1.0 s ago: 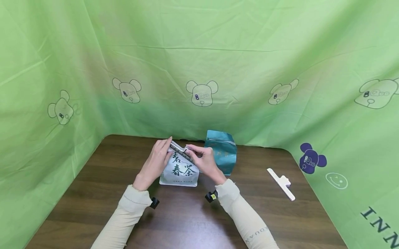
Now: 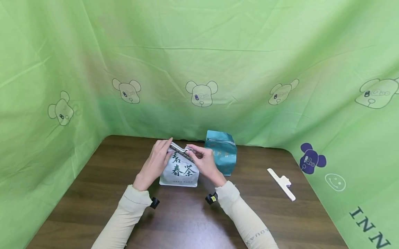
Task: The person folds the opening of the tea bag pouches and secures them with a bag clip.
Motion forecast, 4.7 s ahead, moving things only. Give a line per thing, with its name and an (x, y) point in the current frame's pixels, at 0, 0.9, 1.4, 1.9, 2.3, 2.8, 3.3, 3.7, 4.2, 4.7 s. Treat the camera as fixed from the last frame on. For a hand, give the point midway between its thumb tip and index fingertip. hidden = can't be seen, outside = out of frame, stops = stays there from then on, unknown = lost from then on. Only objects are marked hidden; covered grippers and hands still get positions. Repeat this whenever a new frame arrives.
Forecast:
white tea pouch with green characters: (180, 168) (179, 168) (179, 168) (179, 168) (177, 164) (179, 154) stops
shiny black and silver bag clip: (183, 152) (183, 152) (182, 153) (181, 154) (180, 148) (181, 139) (180, 137) (180, 138) (183, 142) (183, 142)
right hand: (197, 149) (193, 150) (193, 153) (192, 154) (191, 148) (191, 140) (191, 139) (191, 139) (205, 133) (234, 133)

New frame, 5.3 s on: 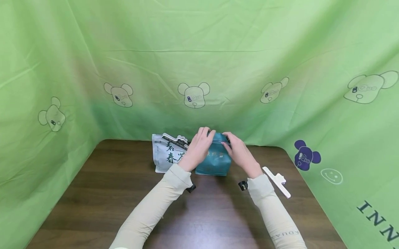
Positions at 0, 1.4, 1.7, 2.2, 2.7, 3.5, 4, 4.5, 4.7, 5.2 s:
teal tea pouch: (213, 155) (213, 158) (212, 161) (209, 164) (205, 168) (201, 171) stops
left hand: (221, 137) (221, 138) (218, 141) (214, 145) (211, 149) (212, 152) (213, 151) (221, 155) stops
right hand: (232, 139) (233, 142) (231, 144) (227, 148) (223, 152) (218, 155) (222, 158) (226, 160) stops

